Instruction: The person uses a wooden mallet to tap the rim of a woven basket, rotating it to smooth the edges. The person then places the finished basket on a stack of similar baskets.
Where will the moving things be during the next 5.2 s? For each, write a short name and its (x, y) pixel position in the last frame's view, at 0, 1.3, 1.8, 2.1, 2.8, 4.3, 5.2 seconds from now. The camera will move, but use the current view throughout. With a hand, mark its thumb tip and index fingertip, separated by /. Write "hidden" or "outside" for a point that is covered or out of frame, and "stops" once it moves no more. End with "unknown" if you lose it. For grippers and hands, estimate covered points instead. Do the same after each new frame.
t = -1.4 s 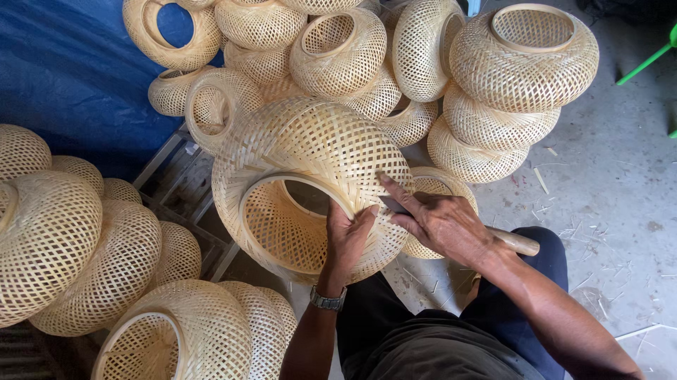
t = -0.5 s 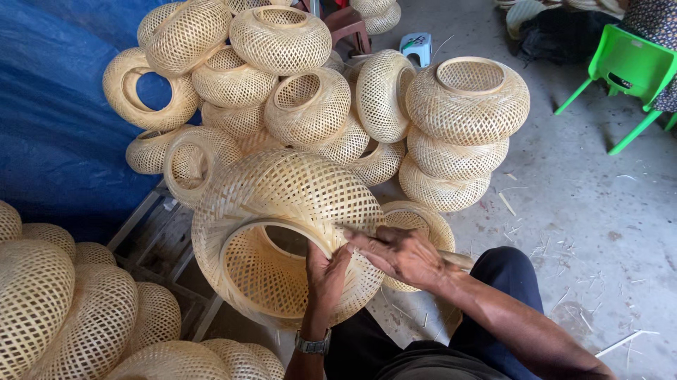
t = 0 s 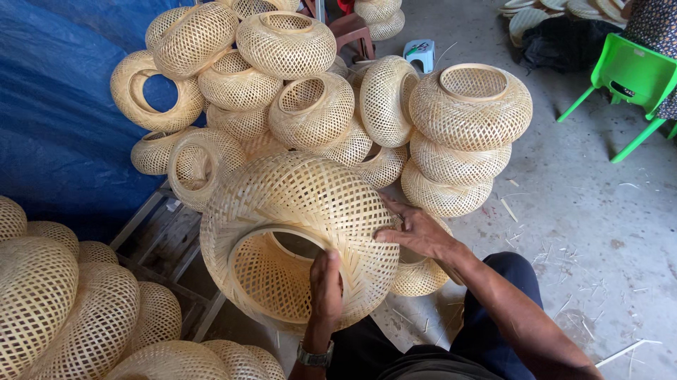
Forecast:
round woven bamboo basket: (299, 237) (291, 213) (284, 215) (301, 225) (305, 236) (317, 237) (319, 239)
knife with long wooden handle: (444, 264) (430, 244) (412, 230) (433, 263) (427, 251) (418, 224) (419, 229)
left hand: (331, 251)/(340, 237) (292, 209)/(292, 189) (298, 221)/(300, 201) (301, 243)/(306, 216) (267, 237)/(276, 221) (295, 220)/(305, 207) (292, 218)/(306, 211)
right hand: (377, 241)/(384, 200) (395, 240)/(399, 207) (377, 229)/(374, 199) (369, 241)/(374, 192) (386, 270)/(386, 227) (369, 270)/(352, 238) (365, 265)/(351, 230)

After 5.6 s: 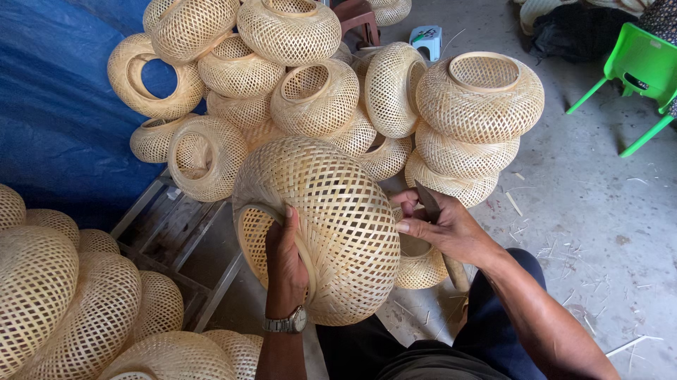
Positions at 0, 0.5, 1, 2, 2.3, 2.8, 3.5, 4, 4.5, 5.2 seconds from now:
round woven bamboo basket: (316, 229) (315, 229) (317, 220) (320, 220) (320, 224) (322, 226) (323, 226) (322, 218) (327, 226) (303, 186)
knife with long wooden handle: (444, 241) (454, 305) (447, 313) (404, 216) (400, 213) (399, 216) (398, 217) (430, 234) (442, 248) (451, 315)
left hand: (288, 209)/(299, 202) (294, 211)/(297, 202) (299, 207)/(302, 201) (291, 204)/(297, 191) (287, 203)/(294, 187) (289, 204)/(301, 188) (298, 207)/(303, 191) (304, 218)/(307, 233) (245, 226)/(279, 207) (283, 160)/(286, 154)
right hand: (399, 230)/(390, 207) (430, 255)/(415, 257) (428, 270)/(413, 270) (367, 258)/(348, 225) (360, 259)/(343, 218) (362, 264)/(342, 221) (363, 264)/(341, 223) (381, 212)/(386, 173) (393, 246)/(400, 190) (431, 263)/(415, 272)

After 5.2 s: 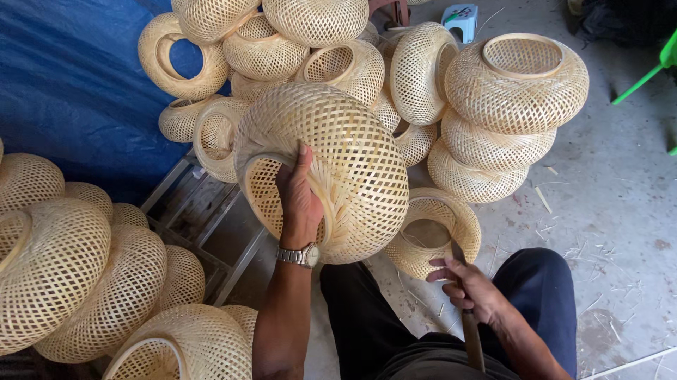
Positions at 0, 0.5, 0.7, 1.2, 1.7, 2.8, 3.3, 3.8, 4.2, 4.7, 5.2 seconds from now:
round woven bamboo basket: (322, 173) (322, 177) (318, 180) (298, 186) (290, 190) (339, 208) (337, 215) (348, 195) (356, 186) (368, 180) (350, 169)
knife with long wooden handle: (467, 309) (468, 275) (463, 264) (441, 216) (437, 214) (469, 242) (464, 255) (465, 288) (467, 299) (476, 308) (488, 215)
left hand: (302, 147)/(305, 140) (310, 159)/(313, 148) (321, 168)/(320, 154) (355, 203)/(348, 181) (373, 221)/(358, 195) (395, 283)/(389, 262) (354, 218)/(350, 203) (404, 196)/(389, 176) (417, 203)/(406, 182) (417, 201)/(407, 176) (430, 214)/(423, 195)
right hand: (449, 256)/(431, 264) (443, 236)/(431, 240) (432, 226)/(426, 239) (394, 205)/(407, 158) (393, 203)/(402, 163) (416, 234)/(433, 171) (417, 243)/(435, 182) (421, 265)/(451, 211) (437, 260)/(442, 235) (474, 266)/(463, 266) (450, 203)/(451, 190)

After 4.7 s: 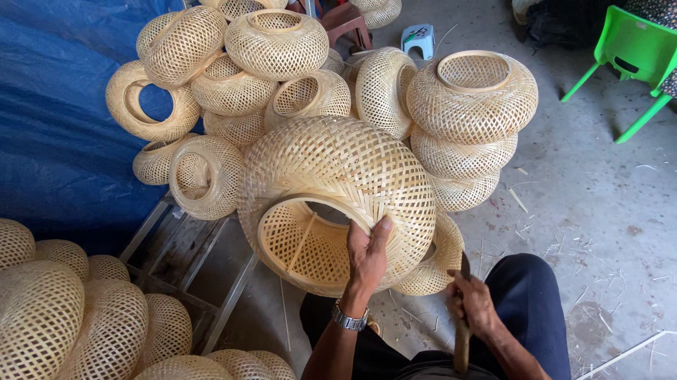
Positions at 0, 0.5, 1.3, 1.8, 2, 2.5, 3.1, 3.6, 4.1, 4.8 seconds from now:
round woven bamboo basket: (336, 205) (318, 195) (320, 193) (308, 233) (308, 237) (302, 242) (304, 242) (296, 245) stops
knife with long wooden handle: (463, 317) (453, 226) (481, 246) (439, 257) (439, 258) (435, 260) (467, 241) (456, 231) (452, 226) (459, 244)
left hand: (385, 220)/(374, 196) (400, 231)/(391, 213) (393, 242)/(384, 221) (362, 295)/(358, 269) (364, 300)/(359, 274) (356, 276)/(307, 253) (354, 255)/(346, 236) (354, 255)/(345, 239) (353, 256)/(344, 238) (348, 254)/(338, 236)
right hand: (456, 274)/(446, 275) (416, 219)/(416, 206) (445, 212)/(456, 180) (390, 256)/(392, 192) (389, 259)/(390, 198) (387, 257)/(384, 205) (405, 248)/(396, 218) (381, 255)/(356, 220) (384, 248)/(348, 225) (389, 235)/(376, 211)

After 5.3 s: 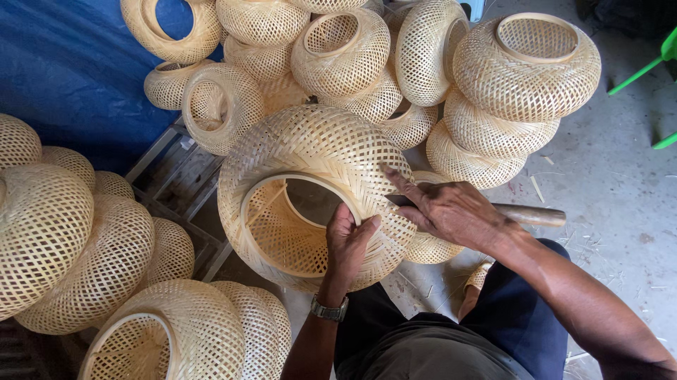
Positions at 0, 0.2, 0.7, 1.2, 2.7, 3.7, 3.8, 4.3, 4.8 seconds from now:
knife with long wooden handle: (490, 211) (491, 208) (495, 215) (497, 219) (487, 203) (506, 212) (499, 215) (492, 210) (487, 207)
left hand: (377, 218)/(370, 202) (377, 217)/(371, 202) (377, 218)/(369, 194) (377, 216)/(368, 194) (381, 224)/(374, 202) (359, 223)/(348, 197) (360, 222)/(350, 197) (370, 221)/(354, 191) (367, 222)/(355, 194)
right hand: (400, 219)/(390, 166) (399, 217)/(388, 162) (399, 226)/(385, 167) (397, 224)/(386, 165) (397, 212)/(374, 175) (421, 191)/(418, 159) (410, 212)/(399, 178) (393, 224)/(376, 173) (427, 199)/(371, 193)

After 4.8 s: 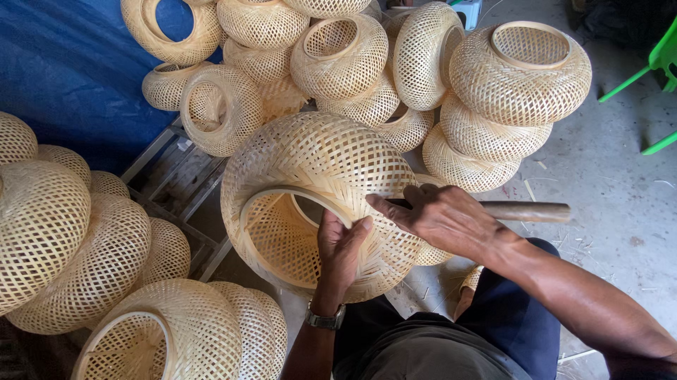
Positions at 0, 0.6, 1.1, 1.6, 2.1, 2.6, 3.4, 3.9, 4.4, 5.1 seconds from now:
round woven bamboo basket: (320, 207) (314, 198) (309, 200) (310, 200) (324, 203) (340, 201) (342, 201) (339, 198) (338, 198) (319, 195)
knife with long wooden handle: (484, 209) (466, 206) (477, 228) (490, 219) (453, 192) (439, 202) (439, 204) (445, 209) (460, 203) (491, 226)
left hand: (366, 223)/(354, 195) (349, 221)/(334, 191) (350, 219)/(339, 194) (349, 218)/(336, 196) (350, 233)/(346, 208) (340, 228)/(340, 203) (346, 229)/(346, 207) (356, 224)/(353, 197) (359, 223)/(354, 196) (352, 217)/(340, 194)
right hand: (426, 201)/(371, 194) (413, 189)/(413, 162) (396, 221)/(381, 193) (391, 217)/(378, 166) (405, 184)/(403, 158) (398, 230)/(387, 204) (392, 238)/(383, 208) (399, 239)/(370, 219) (414, 227)/(373, 222) (423, 204)/(416, 204)

